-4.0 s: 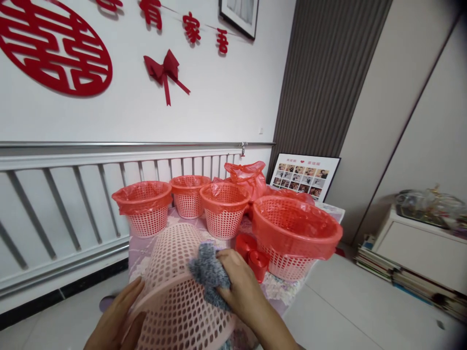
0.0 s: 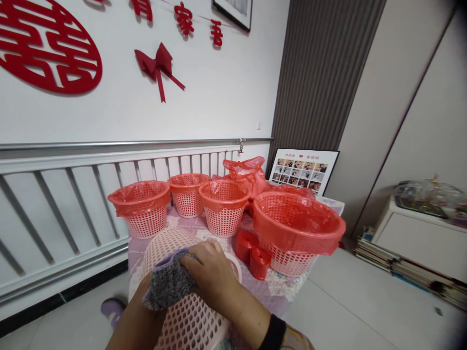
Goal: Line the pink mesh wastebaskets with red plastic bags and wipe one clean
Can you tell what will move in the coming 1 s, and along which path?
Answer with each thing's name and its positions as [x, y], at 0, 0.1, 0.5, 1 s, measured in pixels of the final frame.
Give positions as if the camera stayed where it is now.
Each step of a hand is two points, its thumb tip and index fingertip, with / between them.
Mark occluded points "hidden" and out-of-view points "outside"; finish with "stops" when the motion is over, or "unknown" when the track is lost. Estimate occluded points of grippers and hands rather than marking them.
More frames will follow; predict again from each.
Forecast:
blue-gray cleaning cloth: [170, 280] [178, 277] [216, 264] [229, 302]
right hand: [184, 277]/[180, 263] [190, 275]/[185, 260] [226, 271]/[218, 255] [232, 292]/[233, 280]

